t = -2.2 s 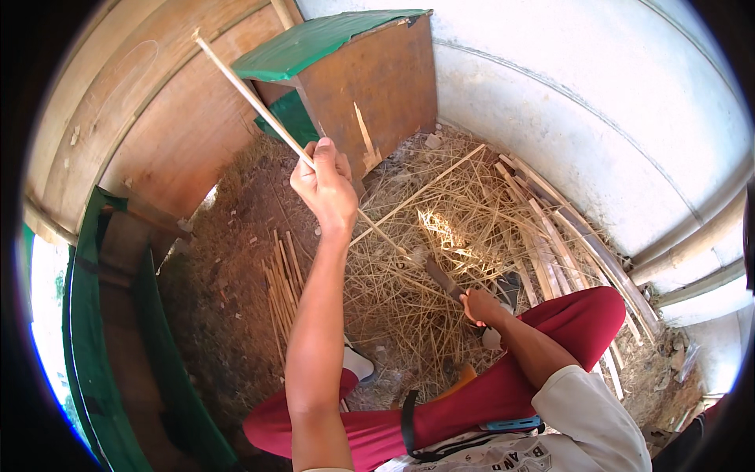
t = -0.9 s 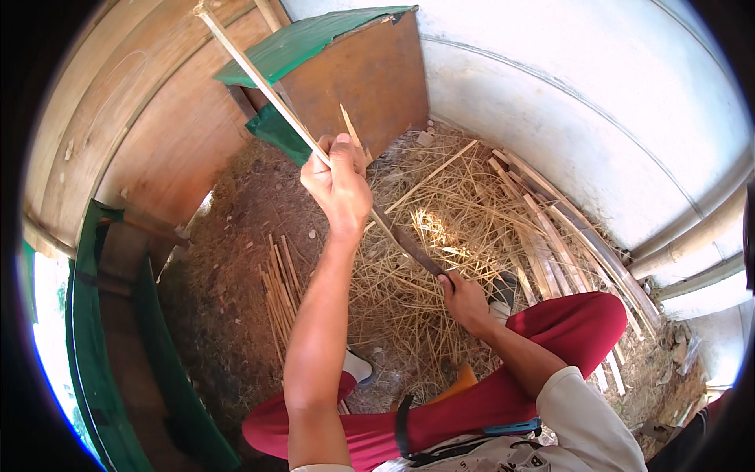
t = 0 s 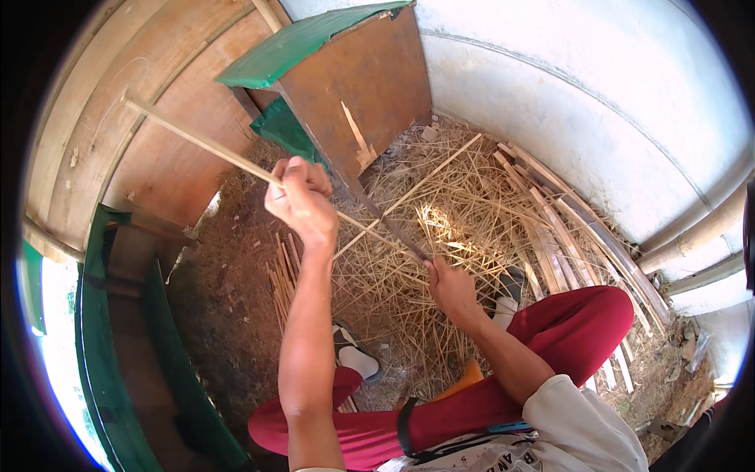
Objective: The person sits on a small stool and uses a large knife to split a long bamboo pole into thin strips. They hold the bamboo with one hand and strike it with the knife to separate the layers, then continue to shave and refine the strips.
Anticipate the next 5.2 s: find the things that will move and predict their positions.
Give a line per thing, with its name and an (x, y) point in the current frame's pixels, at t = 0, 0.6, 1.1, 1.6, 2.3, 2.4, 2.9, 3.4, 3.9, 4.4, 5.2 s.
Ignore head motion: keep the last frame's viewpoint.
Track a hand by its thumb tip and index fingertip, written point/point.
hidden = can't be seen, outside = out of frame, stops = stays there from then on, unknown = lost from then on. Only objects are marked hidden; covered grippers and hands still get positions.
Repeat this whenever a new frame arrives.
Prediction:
long bamboo strip: (319, 203) (347, 199) (340, 195) (362, 193) (348, 196) (348, 195) (343, 192) (340, 192) (342, 192) (346, 191) (331, 197)
large machete knife: (395, 232) (413, 248) (404, 245) (429, 262) (422, 263) (422, 262) (415, 252) (416, 256) (412, 262) stops
left hand: (293, 161)/(306, 192) (329, 147)/(334, 180) (321, 148)/(330, 176) (347, 136)/(350, 165) (334, 139)/(337, 171) (334, 139)/(338, 171) (327, 137)/(330, 169) (323, 138)/(331, 166) (328, 135)/(335, 165) (339, 137)/(343, 169) (318, 145)/(320, 175)
right hand: (427, 265)/(437, 271) (429, 272)/(435, 275) (430, 279)/(437, 275) (446, 277)/(452, 272) (444, 294)/(453, 288) (440, 293)/(448, 287) (426, 278)/(430, 277) (415, 281)/(420, 285) (416, 275)/(427, 289) (417, 277)/(427, 292) (418, 285)/(420, 296)

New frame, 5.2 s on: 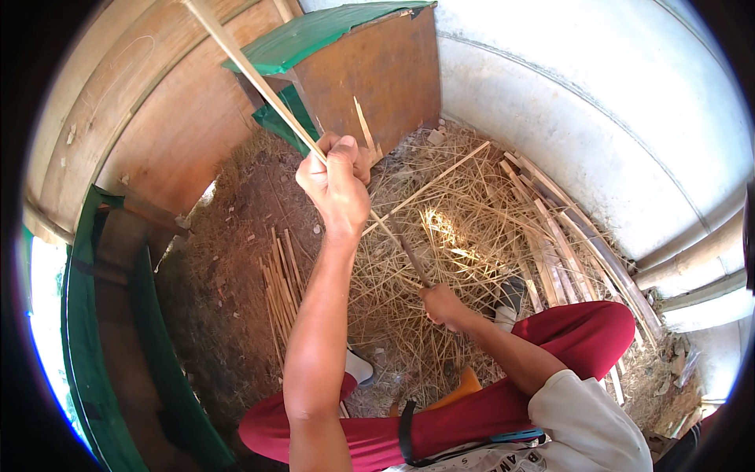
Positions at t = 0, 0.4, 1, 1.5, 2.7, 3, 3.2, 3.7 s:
long bamboo strip: (354, 195) (357, 194) (335, 197) (349, 198) (247, 239) (255, 278) (292, 246) (313, 215)
large machete knife: (418, 267) (483, 222) (449, 228) (438, 264) (469, 232) (600, 169) (654, 221) hidden
left hand: (344, 136)/(344, 169) (354, 138)/(353, 170) (327, 144)/(322, 177) (346, 141)/(341, 176) (140, 202)/(154, 216) (118, 292)/(125, 291) (160, 293)/(163, 295) (211, 285)/(212, 282)
right hand: (422, 291)/(422, 302) (437, 252)/(439, 272) (432, 262)/(449, 276) (437, 293)/(437, 300) (468, 271)/(469, 279) (608, 221)/(605, 219) (652, 267)/(659, 261) (545, 393)/(549, 394)

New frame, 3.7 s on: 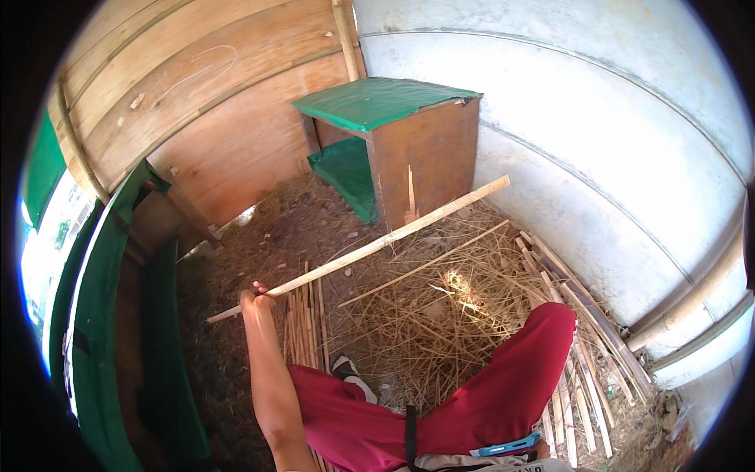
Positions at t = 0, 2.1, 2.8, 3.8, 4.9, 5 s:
long bamboo strip: (356, 254) (345, 265) (340, 277) (388, 244) (388, 257) (392, 256)
blue utility knife: (506, 447) (537, 442) hidden (465, 285) stops
left hand: (249, 289)/(252, 286) (224, 276)/(239, 284) (215, 279)/(235, 288) (276, 247)/(265, 271) (370, 253)/(370, 252) (351, 243)/(350, 243)
right hand: (535, 443)/(539, 444) (478, 450)/(487, 441) (529, 400)/(541, 403) (469, 227)/(459, 231) stops

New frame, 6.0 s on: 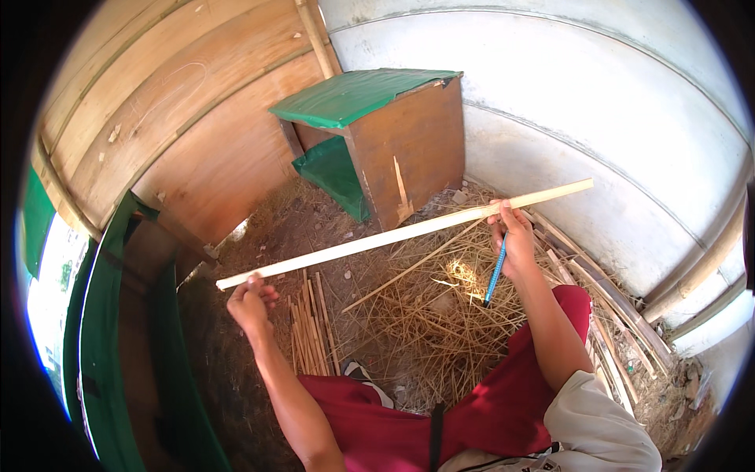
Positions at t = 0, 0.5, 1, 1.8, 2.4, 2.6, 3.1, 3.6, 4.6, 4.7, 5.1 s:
long bamboo strip: (407, 232) (430, 240) (421, 238) (325, 271) (320, 347) (328, 357) (389, 372) (400, 365) (390, 360) (395, 350) (397, 335)
blue utility knife: (495, 271) (496, 271) (486, 274) (590, 294) (524, 269) (492, 277) (427, 300) (430, 309) (442, 264) (438, 282) (424, 290)
left hand: (252, 276)/(261, 280) (354, 284)/(323, 237) (362, 288)/(370, 277) (285, 360)/(277, 340) (305, 433)/(292, 414) (317, 415)/(307, 398) (373, 401)/(384, 403) (389, 392)/(395, 402) (380, 397)/(391, 401) (388, 386)/(396, 388) (384, 364)/(390, 370)
right hand: (506, 201)/(491, 203) (503, 202)/(484, 208) (499, 196)/(476, 208) (577, 270)/(577, 270) (525, 257)/(502, 270) (489, 281)/(478, 276) (427, 304)/(427, 291) (428, 313)/(431, 299) (439, 271)/(453, 275) (433, 285)/(442, 292) (422, 291)/(432, 296)

